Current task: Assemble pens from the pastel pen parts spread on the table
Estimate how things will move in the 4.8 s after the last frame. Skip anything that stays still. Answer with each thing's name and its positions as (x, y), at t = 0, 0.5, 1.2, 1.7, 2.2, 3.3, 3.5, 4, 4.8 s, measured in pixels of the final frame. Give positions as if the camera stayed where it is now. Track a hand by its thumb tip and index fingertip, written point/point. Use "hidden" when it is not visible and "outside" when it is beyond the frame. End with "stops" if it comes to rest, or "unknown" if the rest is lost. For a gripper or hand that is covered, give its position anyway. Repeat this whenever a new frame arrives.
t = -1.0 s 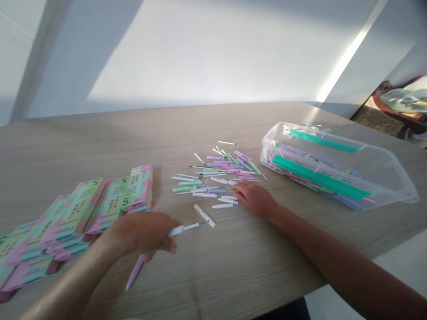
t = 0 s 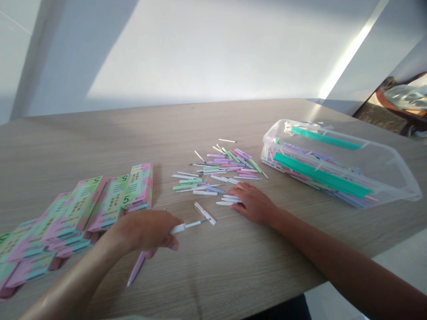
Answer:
white pen barrel: hidden hidden hidden hidden hidden (233, 193) (232, 192) (234, 201) (231, 204)
left hand: (172, 246)/(176, 242) (172, 245)/(176, 240) (171, 240)/(176, 237) (170, 238)/(178, 233) (172, 239)/(177, 237) (173, 243)/(177, 243) stops
right hand: (232, 206)/(229, 197) (234, 207)/(232, 190) (270, 163)/(267, 165) (256, 169)/(255, 170) (254, 167)/(254, 168) (236, 186)/(228, 187) (236, 184)/(229, 181) (237, 198)/(233, 199) (236, 200)/(226, 189)

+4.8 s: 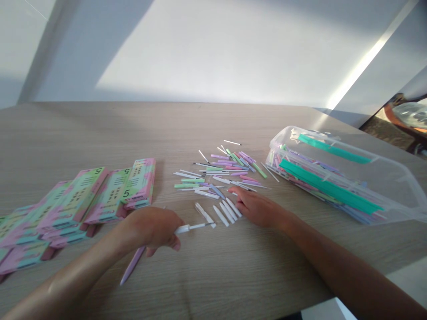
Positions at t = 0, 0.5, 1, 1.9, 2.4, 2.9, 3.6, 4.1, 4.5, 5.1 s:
white pen: (189, 228) (189, 228) (190, 228) (188, 224) (192, 219) (196, 208) (204, 204) (205, 206) (207, 195) (211, 192)
left hand: (172, 246)/(176, 245) (172, 246)/(177, 245) (175, 245)/(176, 245) (175, 243)/(175, 243) (181, 238)/(183, 229) unknown
right hand: (239, 204)/(229, 191) (221, 223)/(230, 204) (226, 221)/(226, 205) (236, 209)/(235, 205) (200, 234)/(200, 217) (211, 206)/(216, 207) (218, 197)/(218, 197) (219, 195)/(218, 197) (222, 192)/(223, 192) (223, 192)/(225, 192)

